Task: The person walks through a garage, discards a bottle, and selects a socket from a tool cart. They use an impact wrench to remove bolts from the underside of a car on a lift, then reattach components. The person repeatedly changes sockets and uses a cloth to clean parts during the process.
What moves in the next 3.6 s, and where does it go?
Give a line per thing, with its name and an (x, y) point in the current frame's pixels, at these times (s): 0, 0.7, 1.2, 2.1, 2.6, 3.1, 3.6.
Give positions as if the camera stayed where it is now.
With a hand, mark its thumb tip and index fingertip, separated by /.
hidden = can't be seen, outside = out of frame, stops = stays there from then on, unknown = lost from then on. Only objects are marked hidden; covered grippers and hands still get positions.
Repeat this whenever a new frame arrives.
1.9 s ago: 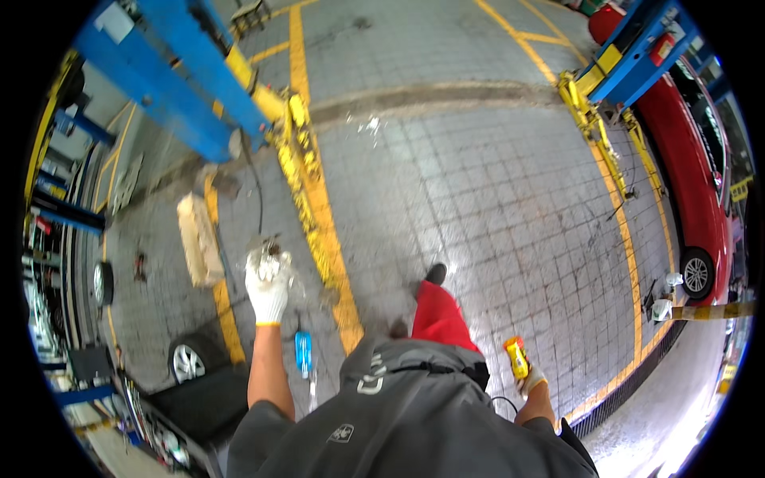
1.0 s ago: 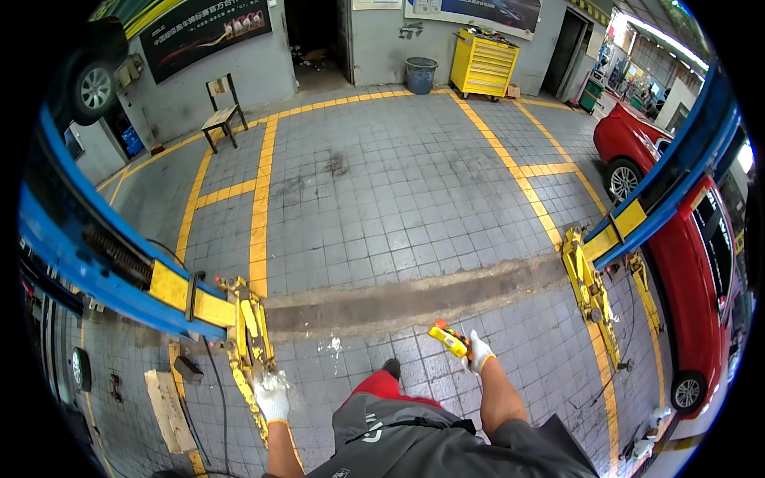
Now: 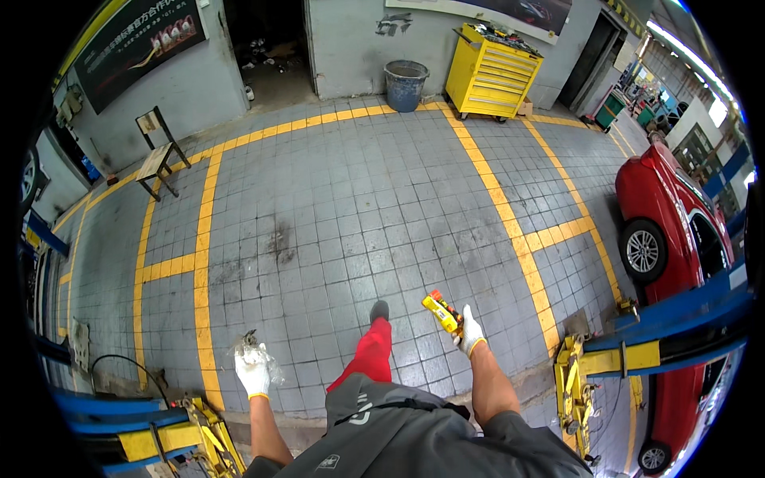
crumpled clear plastic wrapping: (255, 351) (295, 185) (300, 144) (388, 85) (395, 88) (406, 97) (406, 97)
yellow and red bottle package: (441, 312) (481, 237) (452, 143) (469, 112) (467, 87) (445, 88) (408, 74)
left hand: (259, 349)/(246, 341) (314, 145)/(306, 140) (312, 106)/(307, 105) (393, 51)/(388, 54) (402, 55)/(392, 61) (399, 59)/(397, 66) (383, 75)/(378, 79)
right hand: (469, 306)/(454, 322) (499, 207)/(486, 216) (460, 106)/(453, 114) (471, 85)/(465, 88) (471, 65)/(463, 69) (452, 66)/(445, 68) (430, 66)/(429, 75)

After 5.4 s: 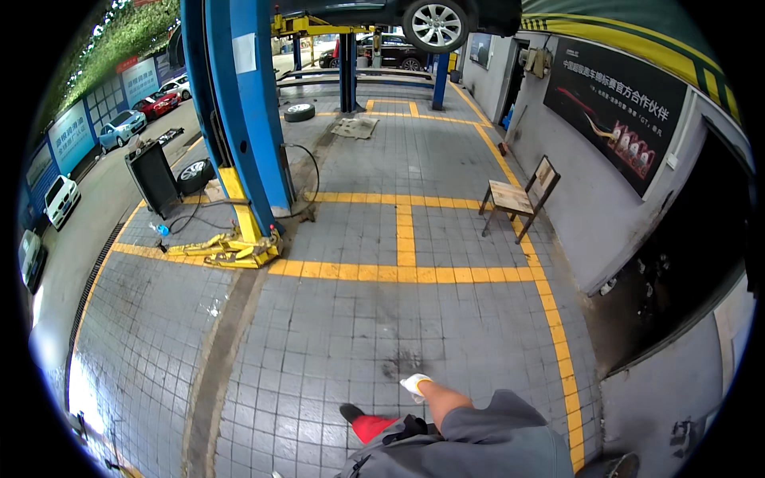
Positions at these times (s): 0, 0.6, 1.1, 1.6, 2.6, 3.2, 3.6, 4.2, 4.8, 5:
left hand: (274, 470)/outside (209, 399)/(222, 410) (155, 326)/(160, 332) (163, 341)/(167, 348) (118, 236)/(120, 242) (115, 258)/(117, 261) (101, 239)/(103, 242) (103, 225)/(103, 229) (103, 195)/(103, 197) (111, 177)/(111, 179)
right hand: (395, 377)/(405, 389) (277, 332)/(286, 332) (239, 290)/(247, 299) (196, 249)/(202, 254) (173, 215)/(176, 219) (129, 211)/(133, 213) (124, 201)/(126, 203) (115, 172)/(116, 175) (122, 157)/(123, 159) (127, 152)/(128, 154)

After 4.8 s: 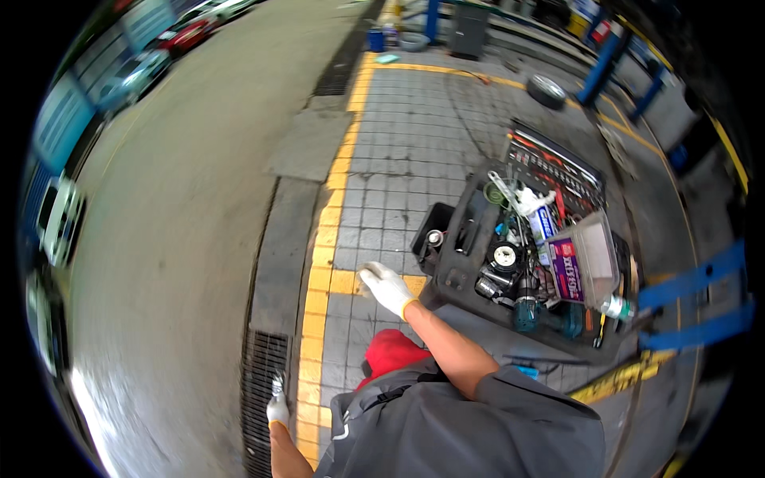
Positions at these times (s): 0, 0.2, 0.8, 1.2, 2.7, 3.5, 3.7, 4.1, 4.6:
deep chrome socket: hidden hidden hidden hidden (555, 240) (561, 219) (571, 208) (573, 126) (557, 79)
left hand: (279, 391)/(286, 399) (252, 306)/(257, 313) (278, 232)/(277, 240) (321, 145)/(318, 148) (429, 95)/(425, 96) (432, 99)/(429, 99) (435, 99)/(431, 99) (457, 97)/(454, 101) (499, 79)/(500, 82)
right hand: (363, 273)/(360, 272) (364, 229)/(361, 230) (430, 137)/(429, 137) (471, 122)/(477, 131) (560, 245)/(557, 251) (565, 216)/(566, 221) (575, 206)/(576, 211) (585, 122)/(584, 128) (567, 72)/(565, 78)

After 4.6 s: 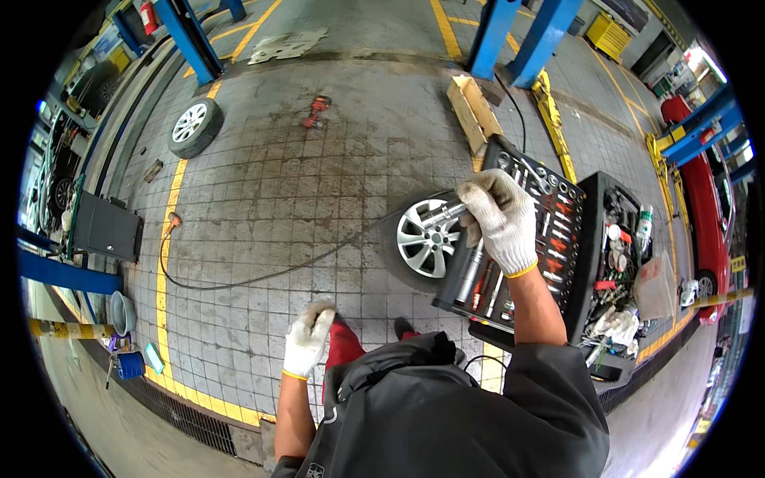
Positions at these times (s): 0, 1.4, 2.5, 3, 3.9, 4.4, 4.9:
deep chrome socket: (445, 215) outside outside hidden hidden (359, 121) (556, 250)
left hand: (328, 313)/(330, 307) outside outside outside unknown
right hand: (461, 186)/(461, 193) (301, 79)/(303, 80) (355, 54)/(357, 57) (343, 60)/(346, 63) (326, 86)/(333, 92) (373, 109)/(382, 113) (569, 247)/(568, 260)

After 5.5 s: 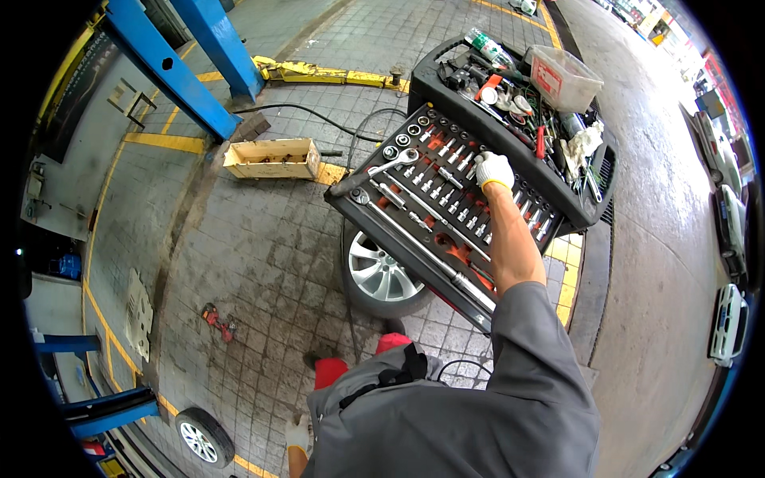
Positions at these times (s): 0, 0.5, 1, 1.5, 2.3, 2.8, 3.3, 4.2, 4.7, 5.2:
deep chrome socket: hidden (478, 169) (373, 250) (221, 366) hidden (129, 434) (251, 464) outside outside hidden
left hand: (304, 413)/(303, 414) (296, 394)/(296, 392) (287, 382)/(284, 379) (210, 374)/(210, 364) unknown
right hand: (477, 156)/(483, 157) (479, 170)/(495, 164) (500, 159)/(505, 157) (227, 365)/(231, 357) (240, 372)/(242, 365) (228, 375)/(233, 370) (205, 392)/(210, 389) (234, 445)/(236, 441) outside outside

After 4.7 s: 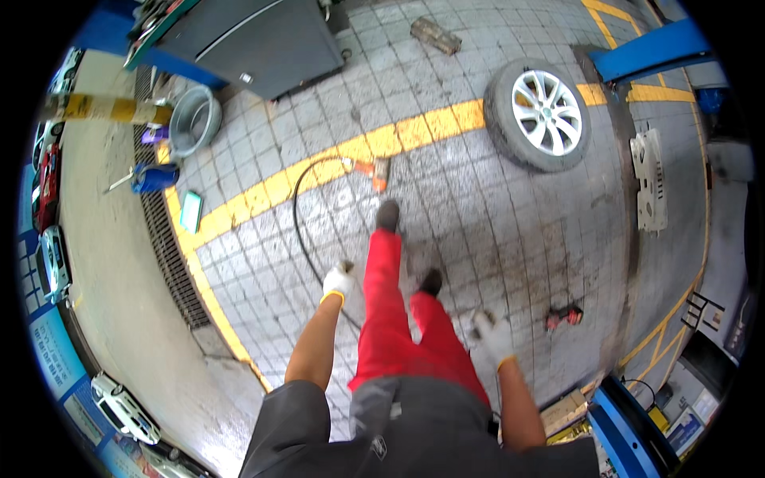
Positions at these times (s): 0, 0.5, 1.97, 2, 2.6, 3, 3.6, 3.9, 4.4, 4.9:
deep chrome socket: (347, 266) hidden hidden hidden (576, 359) (673, 439) hidden hidden hidden hidden
orange and black pneumatic impact wrench: (378, 172) (379, 177) (614, 388) (615, 394) (662, 430) (656, 425) (653, 452) (655, 466) outside (666, 459)
black air hose: (299, 237) (299, 237) (437, 303) (439, 304) (585, 390) (592, 397) (590, 426) (579, 439) (589, 454) (581, 459)
left hand: (349, 273)/(349, 268) (365, 189)/(366, 179) (463, 336)/(462, 333) (470, 330)/(466, 327) (589, 367)/(586, 352) unknown
right hand: (478, 316)/(475, 318) (421, 333)/(418, 337) (608, 364)/(599, 368) (613, 369)/(607, 370) (660, 426)/(662, 424) (646, 422)/(660, 416) (636, 457)/(651, 451) (634, 474)/(647, 464) outside outside

